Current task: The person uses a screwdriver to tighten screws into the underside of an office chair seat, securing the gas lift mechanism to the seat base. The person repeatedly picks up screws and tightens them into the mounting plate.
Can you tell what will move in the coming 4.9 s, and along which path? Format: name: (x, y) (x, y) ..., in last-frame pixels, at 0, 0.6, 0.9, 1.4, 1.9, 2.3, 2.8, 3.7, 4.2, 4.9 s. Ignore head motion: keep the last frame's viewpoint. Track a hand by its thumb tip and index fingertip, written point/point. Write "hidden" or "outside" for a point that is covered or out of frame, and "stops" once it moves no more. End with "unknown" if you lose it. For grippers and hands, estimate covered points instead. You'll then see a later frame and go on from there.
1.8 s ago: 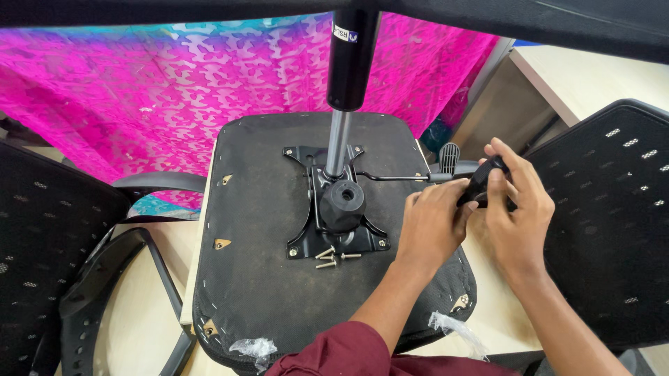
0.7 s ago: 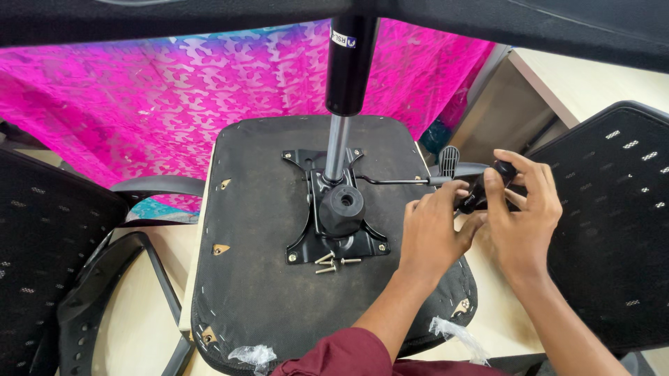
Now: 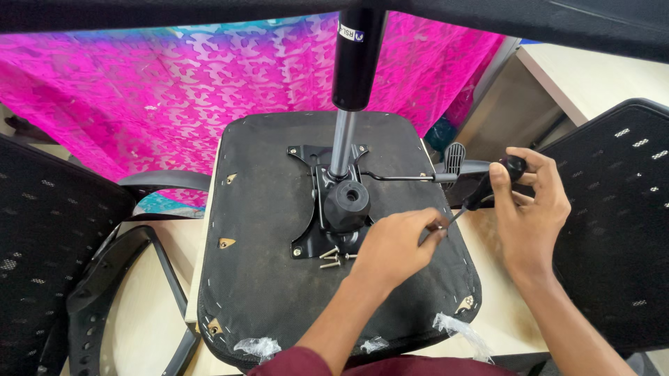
black-handled screwdriver: (481, 192) (480, 192) (484, 196) (413, 221) (486, 189) (464, 126) (456, 130) (465, 141) stops
silver screw: (439, 227) (336, 247) (336, 250) hidden hidden hidden hidden hidden hidden hidden
left hand: (444, 233)/(440, 226) (334, 250)/(324, 245) (331, 249)/(323, 251) (377, 242)/(380, 240) (406, 257)/(404, 252) (403, 262)/(402, 263) stops
right hand: (493, 166)/(509, 153) (485, 167)/(498, 161) (483, 173)/(491, 166) (384, 234)/(387, 224) (428, 191)/(426, 181) (430, 163)/(426, 154) (428, 170)/(421, 158) (426, 175)/(430, 159) (431, 177)/(422, 159) (426, 180)/(418, 158)

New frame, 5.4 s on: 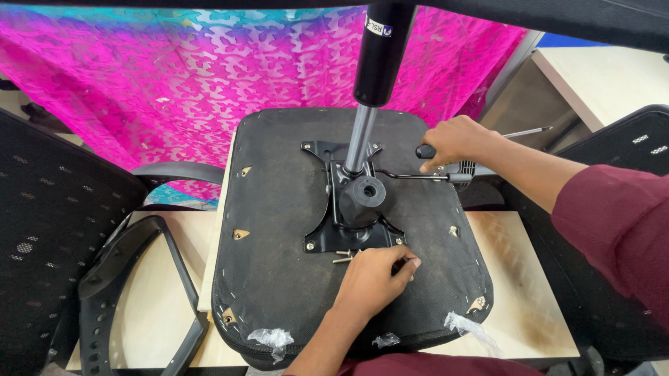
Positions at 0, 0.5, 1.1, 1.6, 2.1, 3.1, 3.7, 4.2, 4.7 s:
black-handled screwdriver: (479, 141) (472, 103) (480, 119) (480, 123) (480, 126) (470, 119) (471, 121) (475, 114) (475, 124)
left hand: (416, 262)/(415, 263) (418, 264)/(412, 265) (418, 263)/(414, 265) (416, 263)/(413, 264) (416, 264)/(414, 265) (477, 131)/(466, 100) (478, 131)/(463, 116) (480, 129)/(468, 95) (482, 131)/(467, 100)
right hand: (423, 174)/(430, 153) (464, 67)/(479, 40) (481, 92)/(502, 73) (482, 94)/(503, 75) (480, 97)/(504, 77) (483, 91)/(484, 73) (484, 93)/(479, 79) (489, 98)/(489, 75) (481, 97)/(488, 82)

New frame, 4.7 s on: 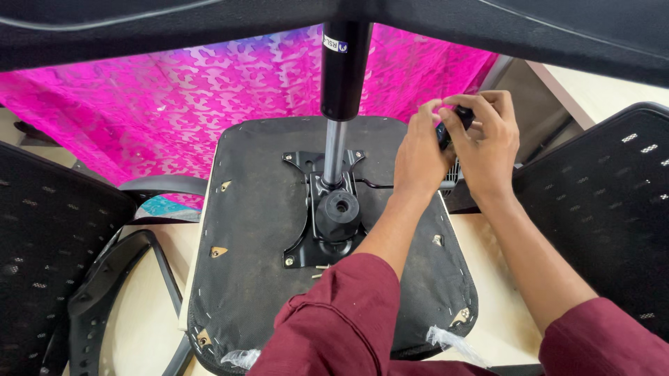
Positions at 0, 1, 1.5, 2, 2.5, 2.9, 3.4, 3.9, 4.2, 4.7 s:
left hand: (454, 140)/(437, 110) (455, 140)/(447, 118) (450, 140)/(434, 111) (449, 140)/(436, 126) (453, 138)/(440, 108) (459, 141)/(441, 107) (463, 138)/(453, 121) (460, 144)/(450, 106) (459, 145)/(451, 120) (463, 142)/(450, 102)
right hand: (445, 109)/(452, 93) (460, 113)/(458, 88) (444, 110)/(450, 91) (441, 104)/(443, 87) (450, 108)/(453, 91) (455, 107)/(459, 91) (452, 110)/(460, 88) (460, 112)/(463, 88) stops

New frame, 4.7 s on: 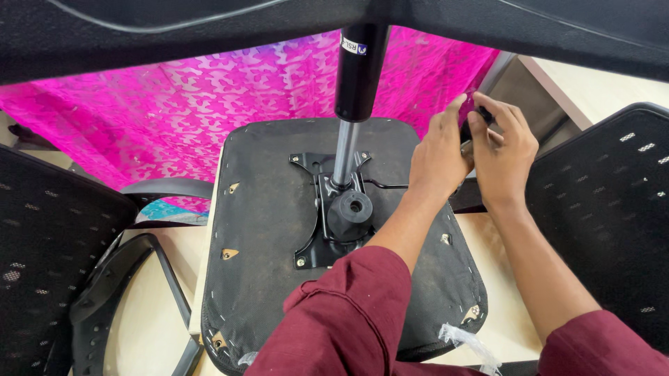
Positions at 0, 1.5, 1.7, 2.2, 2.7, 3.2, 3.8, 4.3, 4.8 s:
black-handled screwdriver: (466, 134) (473, 130) (469, 133) (472, 128) (469, 132) (457, 130) (450, 134) (450, 135) (454, 139)
left hand: (472, 143)/(458, 103) (475, 139)/(461, 98) (478, 138)/(464, 115) (480, 137)/(469, 110) (476, 142)/(465, 114) (468, 148)/(446, 120) (459, 146)/(443, 125) (454, 144)/(448, 124) (459, 146)/(449, 121)
right hand: (475, 113)/(478, 94) (479, 114)/(484, 93) (482, 112)/(482, 95) (486, 110)/(488, 84) (474, 111)/(478, 90) (473, 109)/(478, 75) (457, 113)/(460, 89) (460, 118)/(463, 90) (463, 123)/(466, 100)

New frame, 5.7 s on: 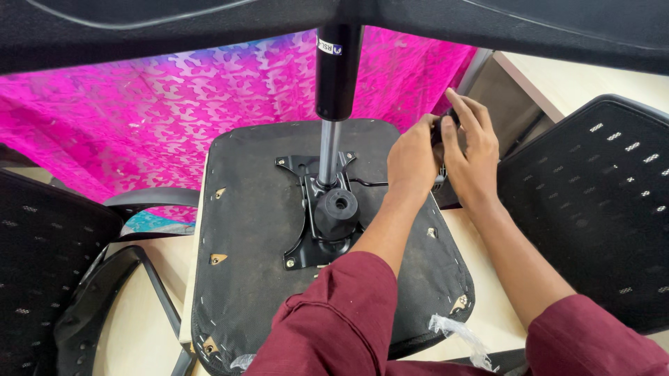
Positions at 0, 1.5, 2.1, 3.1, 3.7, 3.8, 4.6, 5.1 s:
left hand: (444, 136)/(437, 121) (446, 141)/(440, 116) (448, 146)/(437, 124) (445, 142)/(438, 117) (445, 140)/(439, 114) (442, 137)/(436, 105) (444, 137)/(433, 108) (442, 135)/(428, 114)
right hand: (441, 118)/(446, 92) (450, 121)/(450, 97) (443, 122)/(443, 107) (442, 124)/(447, 109) (452, 117)/(447, 104) (444, 119)/(442, 106) stops

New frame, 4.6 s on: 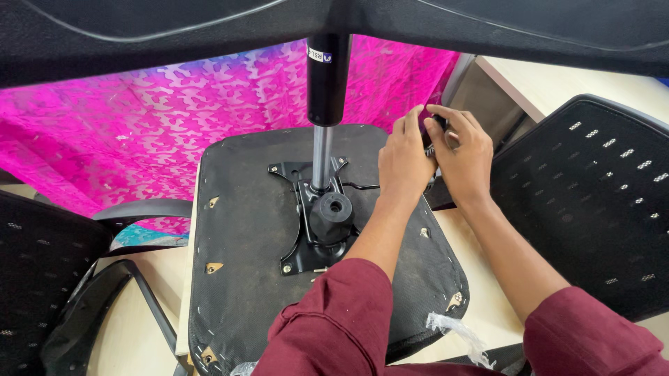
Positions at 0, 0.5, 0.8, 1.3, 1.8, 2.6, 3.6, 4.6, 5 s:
right hand: (428, 119)/(430, 105) (426, 115)/(427, 104) (425, 111)/(423, 100) (422, 109)/(422, 101) (429, 108)/(426, 89) (426, 112)/(427, 93) (425, 111)/(425, 92) (433, 111)/(431, 97) (426, 112)/(434, 101)

